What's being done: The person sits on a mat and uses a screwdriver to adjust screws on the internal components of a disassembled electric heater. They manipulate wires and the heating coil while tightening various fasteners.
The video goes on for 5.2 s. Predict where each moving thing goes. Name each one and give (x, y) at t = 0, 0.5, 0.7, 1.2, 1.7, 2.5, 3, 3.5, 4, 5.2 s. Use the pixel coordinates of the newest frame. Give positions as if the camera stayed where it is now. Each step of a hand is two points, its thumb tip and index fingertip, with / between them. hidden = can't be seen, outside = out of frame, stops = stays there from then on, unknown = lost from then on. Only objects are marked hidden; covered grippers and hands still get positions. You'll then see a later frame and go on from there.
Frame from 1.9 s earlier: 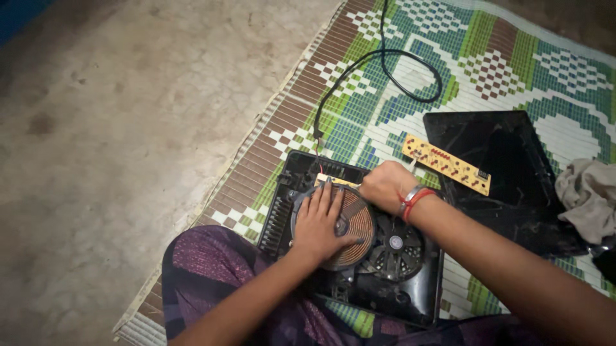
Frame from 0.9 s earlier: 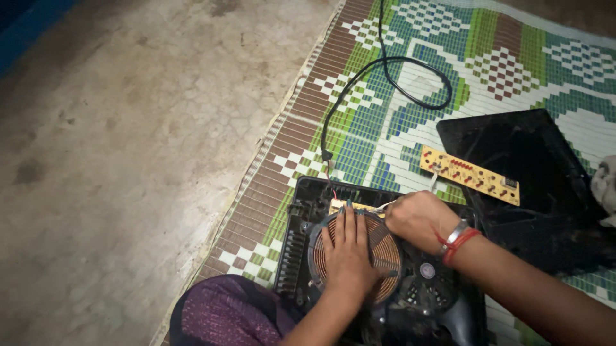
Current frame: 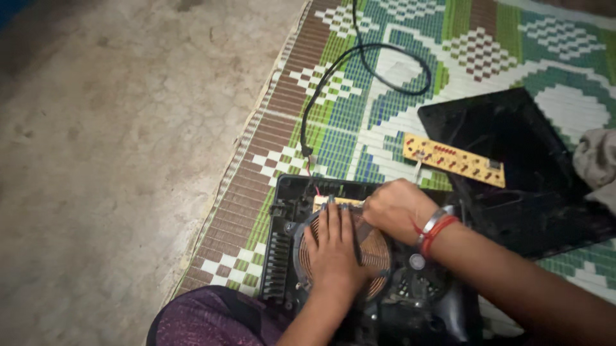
left hand: (378, 273)/(341, 209) (384, 277)/(348, 212) (380, 281)/(343, 215) (381, 287)/(343, 216) (379, 284)/(345, 214) (382, 282)/(347, 214) (379, 282)/(346, 215) (381, 280)/(346, 214) stops
right hand: (379, 213)/(385, 214) (389, 216)/(395, 217) (390, 211)/(396, 210) (393, 215)/(398, 215) (384, 219)/(391, 222) (381, 214)/(384, 216) (389, 226)/(395, 219) (380, 224)/(388, 222) (389, 209)/(393, 209) (382, 206)/(389, 198)

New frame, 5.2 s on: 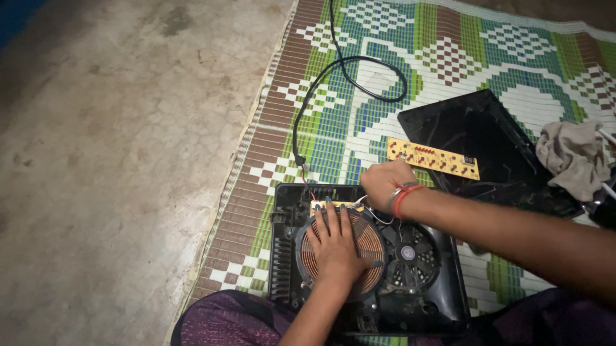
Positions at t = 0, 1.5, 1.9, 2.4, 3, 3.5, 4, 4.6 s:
right hand: (372, 199)/(377, 192) (368, 210)/(376, 213) (369, 212)/(374, 208) (385, 210)/(397, 207) (371, 213)/(379, 213) (380, 211)/(389, 209) (386, 218)/(396, 217) (376, 219)/(383, 221)

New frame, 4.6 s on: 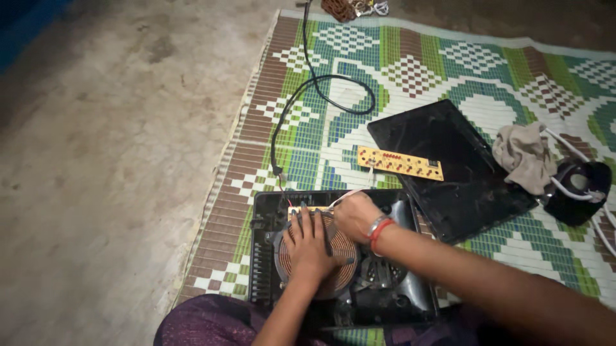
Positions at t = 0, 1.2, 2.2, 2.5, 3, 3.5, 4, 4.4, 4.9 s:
yellow-handled screwdriver: hidden (369, 199) (443, 223) (448, 222) (415, 216) (368, 208) (359, 208) hidden hidden
left hand: (348, 262)/(315, 210) (343, 258)/(312, 209) (342, 213)/(335, 200) (353, 216)/(341, 211) (342, 229)/(315, 209) stops
right hand: (344, 219)/(352, 220) (373, 205)/(383, 206) (437, 234)/(441, 226) (433, 231)/(438, 223) (407, 220)/(403, 216) (367, 214)/(363, 207) (362, 213)/(358, 207) (349, 194)/(353, 194) (339, 204)/(345, 203)

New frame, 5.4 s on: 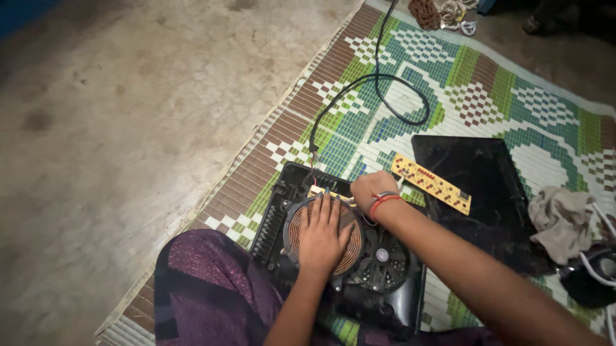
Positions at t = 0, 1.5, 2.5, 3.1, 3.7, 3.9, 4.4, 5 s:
yellow-handled screwdriver: hidden (465, 276) hidden (416, 284) (416, 284) (416, 284) hidden hidden
left hand: (352, 225)/(335, 199) (281, 207)/(283, 200) (282, 205)/(286, 201) (279, 196)/(282, 197) (281, 200)/(280, 197) (280, 200)/(281, 199) (276, 200)/(275, 190) (285, 208)/(286, 205)
right hand: (362, 191)/(364, 193) (455, 279)/(459, 270) (428, 271)/(435, 266) (299, 213)/(301, 197) (293, 211)/(295, 205) (297, 209)/(294, 200) (336, 204)/(335, 199) (306, 207)/(310, 199)

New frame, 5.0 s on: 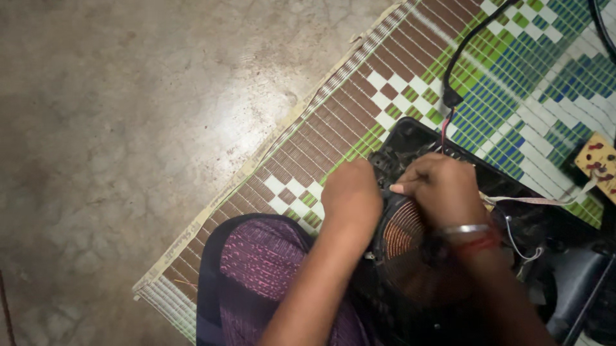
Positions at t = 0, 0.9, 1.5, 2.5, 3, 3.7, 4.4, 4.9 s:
left hand: (363, 183)/(364, 177) (377, 183)/(367, 177) (368, 189)/(361, 172) (368, 187)/(369, 171) (373, 182)/(368, 170) (384, 187)/(369, 172) (375, 183)/(371, 172) (382, 184)/(372, 172)
right hand: (395, 189)/(403, 179) (403, 179)/(412, 175) (409, 180)/(406, 166) (409, 198)/(410, 185) (404, 191)/(409, 183) (400, 189)/(414, 157) (405, 186)/(404, 152) (400, 188)/(401, 157)

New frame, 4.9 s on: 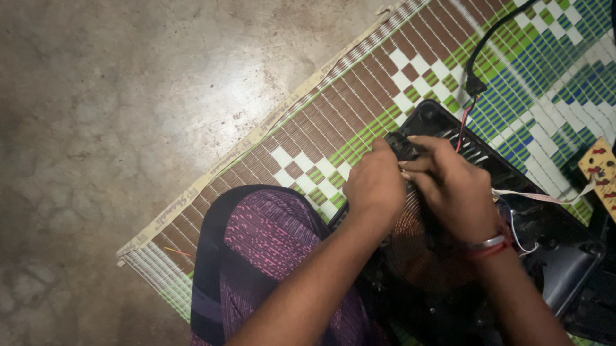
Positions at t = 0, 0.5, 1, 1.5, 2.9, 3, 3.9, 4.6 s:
yellow-handled screwdriver: hidden hidden hidden outside (561, 304) (575, 309) (489, 181) (515, 186)
left hand: (391, 166)/(380, 154) (388, 162)/(380, 152) (381, 159)/(379, 151) (355, 155)/(352, 138) (337, 127)/(334, 108) (331, 122)/(326, 101) (378, 111)/(384, 93) (379, 103)/(384, 88)
right hand: (411, 171)/(417, 140) (415, 171)/(422, 120) (437, 172)/(448, 130) (570, 299)/(604, 271) (581, 311)/(597, 309) (597, 318)/(613, 317) (515, 192)/(535, 166) (550, 193)/(571, 188)

